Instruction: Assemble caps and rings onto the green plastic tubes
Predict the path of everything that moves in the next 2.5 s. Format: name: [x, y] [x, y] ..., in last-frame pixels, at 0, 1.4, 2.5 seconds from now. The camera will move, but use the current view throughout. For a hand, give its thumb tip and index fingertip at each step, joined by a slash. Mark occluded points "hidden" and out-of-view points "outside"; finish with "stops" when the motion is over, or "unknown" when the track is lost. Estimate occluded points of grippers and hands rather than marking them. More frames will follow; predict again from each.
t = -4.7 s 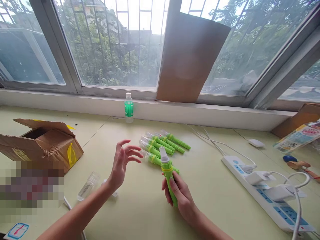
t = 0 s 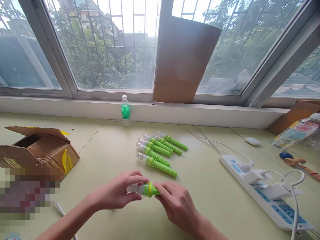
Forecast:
green plastic tube with yellow ring: [154, 191] [157, 185] [154, 182]
white nozzle cap: [137, 189] [141, 178] hidden
clear plastic cover cap: [136, 189] [139, 177] [141, 178]
left hand: [140, 197]/[151, 185] [146, 173]/[145, 172] [146, 163]/[137, 181]
right hand: [160, 194]/[153, 185] [160, 190]/[156, 184] [158, 186]/[154, 182]

